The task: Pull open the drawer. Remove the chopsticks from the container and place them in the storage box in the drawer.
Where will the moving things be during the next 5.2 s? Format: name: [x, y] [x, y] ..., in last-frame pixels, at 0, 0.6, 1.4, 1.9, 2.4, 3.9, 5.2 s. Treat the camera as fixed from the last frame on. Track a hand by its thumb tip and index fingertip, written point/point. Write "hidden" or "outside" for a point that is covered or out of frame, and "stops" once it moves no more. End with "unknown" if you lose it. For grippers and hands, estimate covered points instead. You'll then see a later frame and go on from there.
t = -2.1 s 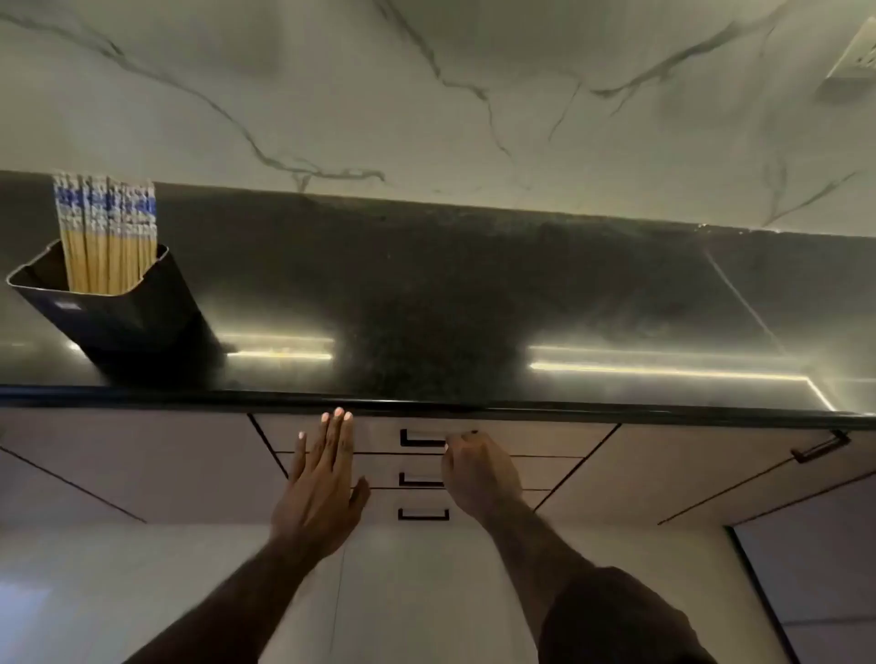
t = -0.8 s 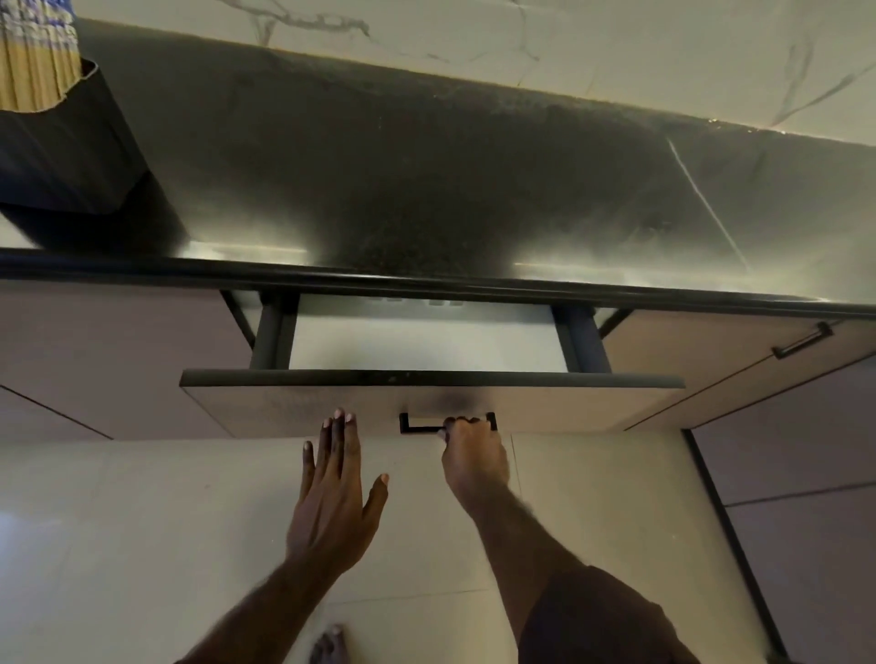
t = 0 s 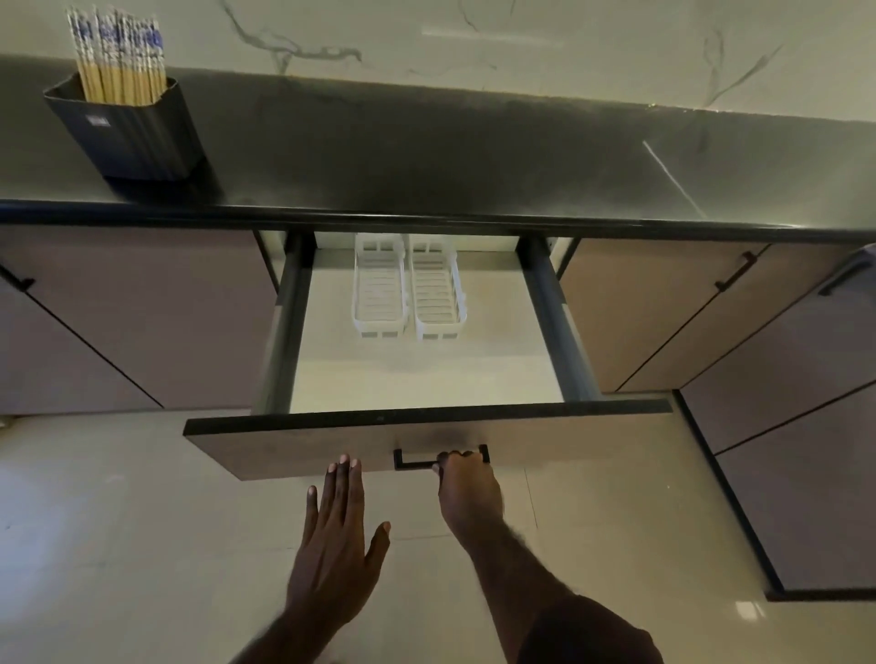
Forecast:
bunch of blue-patterned wooden chopsticks: hidden hidden hidden hidden hidden [66, 51] [110, 28]
left hand: [388, 517]/[343, 462] [395, 526]/[352, 459] [66, 172]/outside outside outside [66, 13]/outside outside
right hand: [433, 468]/[439, 465] [436, 481]/[441, 483] [93, 118]/[143, 100] outside outside [72, 50]/[91, 40] [125, 110]/[137, 116]

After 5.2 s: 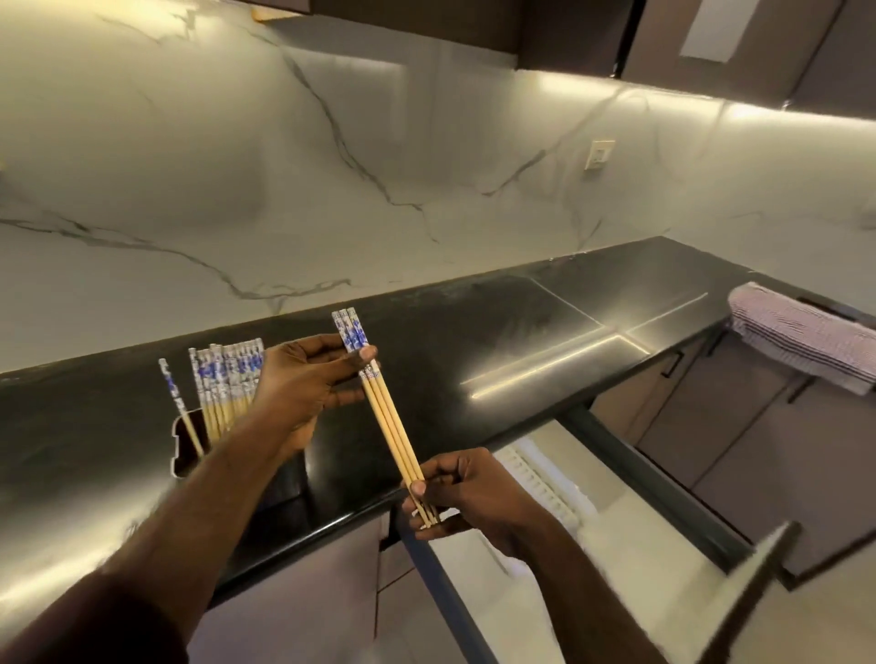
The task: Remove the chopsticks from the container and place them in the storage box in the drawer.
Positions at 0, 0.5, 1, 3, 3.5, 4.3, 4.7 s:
bunch of blue-patterned wooden chopsticks: [387, 418] [570, 480] [570, 489] [492, 530] [495, 531] [484, 519] [484, 519]
left hand: [368, 354]/[365, 342] [558, 417]/[540, 399] [539, 439]/[533, 431] [485, 525]/[483, 500] [485, 519]/[480, 502] [506, 535]/[499, 519] [524, 540]/[511, 514]
right hand: [412, 487]/[404, 481] [597, 554]/[583, 554] [600, 552]/[589, 554] [507, 543]/[508, 546] [502, 535]/[500, 531] [528, 530]/[520, 522] [561, 536]/[543, 524]

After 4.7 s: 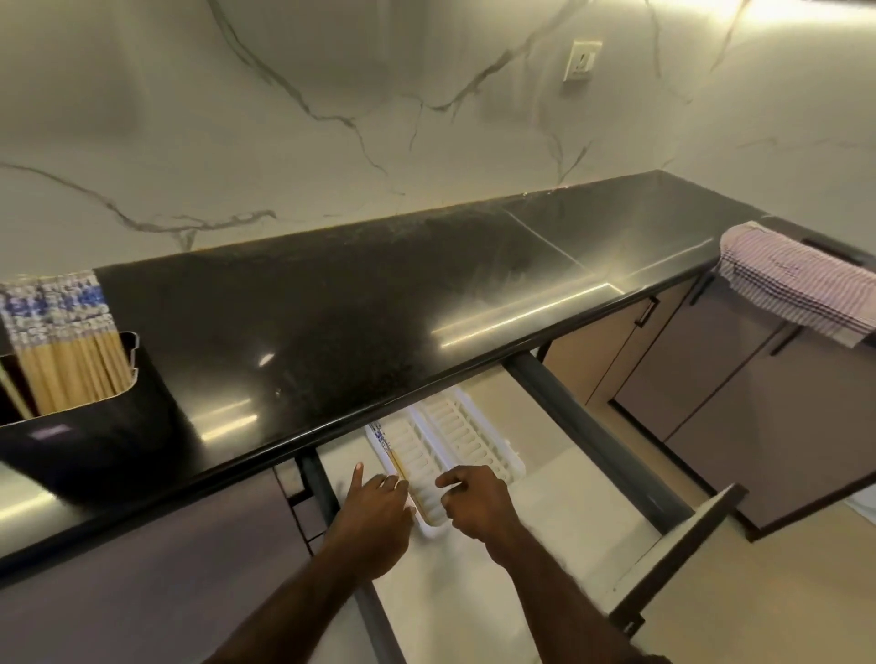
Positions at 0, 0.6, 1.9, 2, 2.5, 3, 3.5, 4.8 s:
bunch of blue-patterned wooden chopsticks: hidden hidden hidden hidden [4, 365] outside outside [249, 411]
left hand: [414, 503]/[409, 474] [270, 470]/[259, 416] outside outside [10, 331]/[13, 326] outside outside [217, 355]/[246, 323]
right hand: [453, 500]/[438, 486] [312, 463]/[287, 449] [5, 379]/[9, 350] [9, 378]/[15, 346] [17, 373]/[21, 341] outside outside [292, 522]/[282, 514]

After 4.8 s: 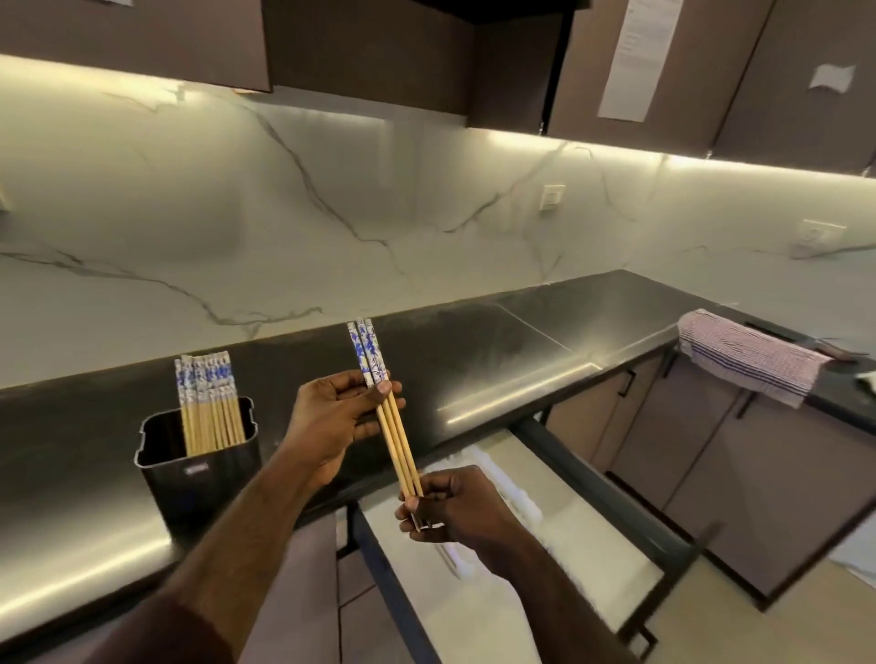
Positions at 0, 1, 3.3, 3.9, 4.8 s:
bunch of blue-patterned wooden chopsticks: [390, 424] [514, 522] [447, 526] stops
left hand: [384, 387]/[386, 373] [502, 505]/[504, 507] [452, 503]/[440, 501] [461, 518]/[457, 508] [502, 487]/[474, 459]
right hand: [410, 501]/[399, 499] [536, 561]/[535, 567] [460, 534]/[460, 531] [483, 514]/[474, 503] [529, 478]/[519, 464]

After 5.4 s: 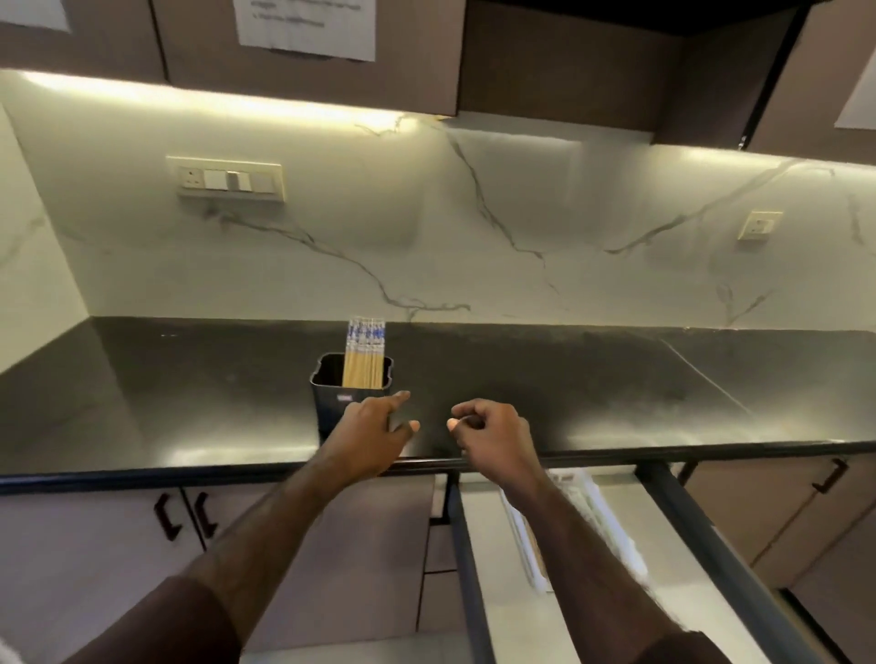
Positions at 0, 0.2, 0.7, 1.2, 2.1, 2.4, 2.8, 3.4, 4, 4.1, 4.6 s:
bunch of blue-patterned wooden chopsticks: hidden hidden hidden [351, 355] [337, 349] [330, 328] [316, 288] [320, 306] [482, 393] [534, 424] [660, 536]
left hand: [416, 421]/[405, 387] [362, 392]/[357, 361] [337, 357]/[342, 337] [351, 334]/[345, 316] [350, 330]/[347, 322] [338, 298]/[338, 289] [322, 246]/[325, 239] [321, 247]/[328, 239] [489, 330]/[492, 319] [545, 363]/[540, 347] [648, 482]/[642, 477]
right hand: [448, 419]/[450, 415] [399, 395]/[401, 386] [351, 361]/[354, 351] [353, 347]/[351, 338] [343, 350]/[344, 348] [328, 340]/[328, 344] [316, 323]/[312, 327] [321, 367]/[321, 369] [474, 459]/[468, 465] [525, 496]/[517, 502] [679, 609]/[671, 616]

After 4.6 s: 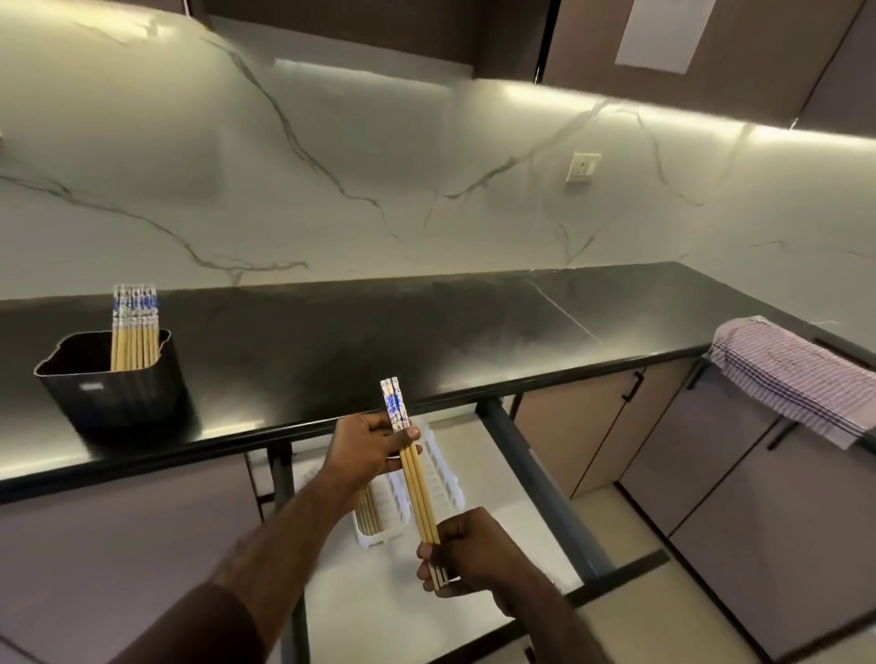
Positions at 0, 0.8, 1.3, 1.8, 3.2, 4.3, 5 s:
bunch of blue-patterned wooden chopsticks: [415, 482] [391, 486] [379, 488] [376, 490] [383, 476] hidden hidden
left hand: [413, 429]/[412, 424] [390, 474]/[386, 471] [378, 473]/[377, 465] [373, 473]/[372, 455] [388, 464]/[386, 434] [128, 423]/[114, 353] [15, 372]/[5, 320]
right hand: [428, 549]/[420, 558] [397, 520]/[401, 526] [384, 515]/[383, 520] [376, 519]/[387, 507] [406, 463]/[414, 464] [168, 399]/[197, 370] [33, 355]/[55, 338]

